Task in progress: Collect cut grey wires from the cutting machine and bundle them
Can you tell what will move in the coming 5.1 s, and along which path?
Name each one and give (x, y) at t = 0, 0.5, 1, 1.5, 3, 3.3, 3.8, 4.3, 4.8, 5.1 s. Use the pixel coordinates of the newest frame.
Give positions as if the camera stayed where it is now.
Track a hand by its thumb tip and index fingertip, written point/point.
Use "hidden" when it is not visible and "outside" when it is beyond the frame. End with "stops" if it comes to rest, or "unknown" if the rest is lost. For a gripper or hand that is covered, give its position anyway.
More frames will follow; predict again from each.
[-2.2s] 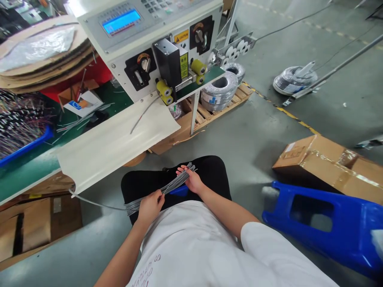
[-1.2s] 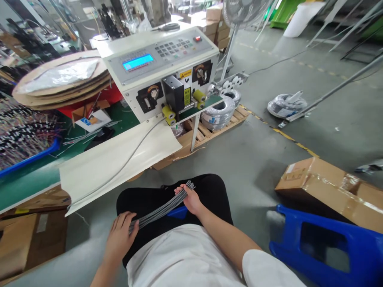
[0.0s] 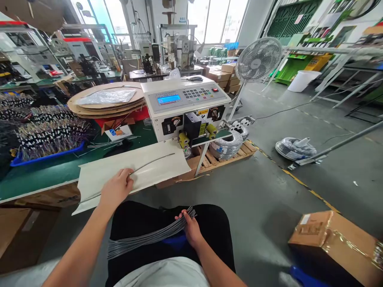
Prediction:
bundle of grey wires: (154, 237) (162, 231) (160, 232) (154, 233) (163, 232) (154, 235) (161, 236) (168, 232) (155, 237) (161, 235)
single grey wire: (126, 175) (105, 237) (106, 242) hidden hidden hidden hidden hidden hidden hidden
single grey wire: hidden (170, 142) (170, 142) (170, 142) hidden (147, 256) hidden hidden hidden hidden
left hand: (130, 178)/(132, 173) (158, 233)/(159, 233) (157, 238)/(156, 241) (107, 250)/(112, 238) unknown

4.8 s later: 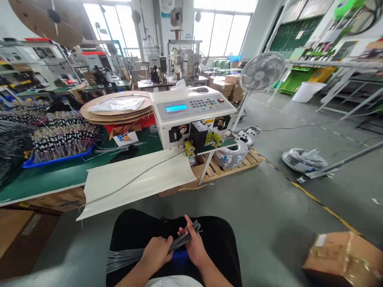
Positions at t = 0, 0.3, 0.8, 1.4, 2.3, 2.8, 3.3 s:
single grey wire: (132, 181) (132, 181) (136, 198) (109, 248) hidden hidden hidden
single grey wire: hidden hidden hidden (131, 183) (131, 183) (131, 183) (140, 187)
left hand: (171, 252)/(170, 245) (172, 230)/(176, 218) (149, 197)/(146, 192) (157, 251)/(157, 252) (118, 253)/(123, 245) (159, 192)/(161, 179) (156, 184)/(151, 172)
right hand: (190, 223)/(186, 218) (191, 224)/(187, 226) (191, 225)/(186, 222) (189, 226)/(184, 218) (188, 225)/(186, 219) (188, 227)/(187, 223) (188, 227)/(187, 222)

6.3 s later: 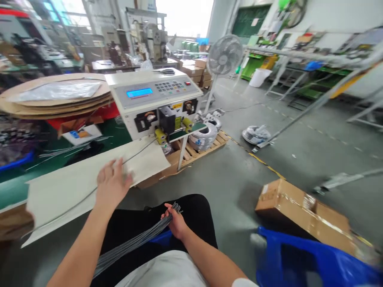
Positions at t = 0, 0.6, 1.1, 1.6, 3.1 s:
bundle of grey wires: (138, 241) (146, 235) (150, 231) (142, 235) (139, 236)
single grey wire: (96, 188) (129, 219) (149, 237) hidden hidden
single grey wire: hidden hidden (115, 165) (115, 165) (106, 200)

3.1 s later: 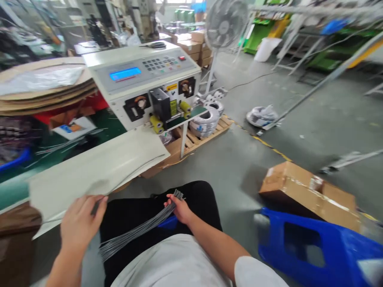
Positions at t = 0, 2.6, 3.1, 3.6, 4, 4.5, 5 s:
bundle of grey wires: (144, 228) (142, 229) (150, 225) (152, 226) (145, 224) stops
left hand: (105, 201)/(101, 199) (121, 170)/(114, 156) unknown

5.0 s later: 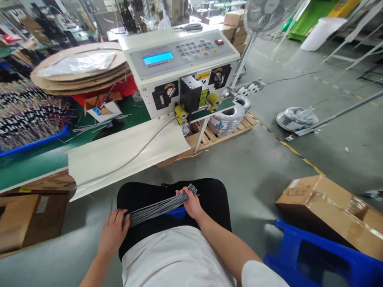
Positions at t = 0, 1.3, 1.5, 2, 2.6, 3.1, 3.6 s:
bundle of grey wires: (160, 207) (159, 209) (161, 209) (157, 211) (161, 210) (156, 213) (155, 214)
single grey wire: (126, 164) (119, 223) (121, 223) hidden hidden hidden hidden
single grey wire: hidden (155, 135) (155, 135) (155, 135) (155, 135) (116, 160) (127, 177)
left hand: (128, 216)/(128, 211) (155, 222)/(155, 221) (153, 223)/(153, 220) (127, 224)/(126, 217) (131, 217)/(132, 217) (135, 171)/(131, 158) (132, 177)/(130, 171)

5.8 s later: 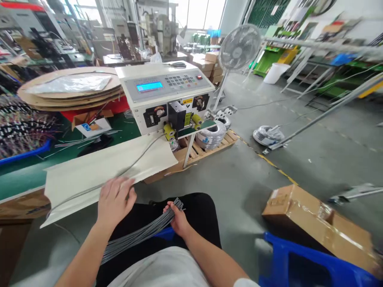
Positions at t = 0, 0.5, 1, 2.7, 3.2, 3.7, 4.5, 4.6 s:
bundle of grey wires: (142, 234) (156, 228) (150, 231) (150, 230) (166, 222) (146, 234) (144, 230) (147, 229)

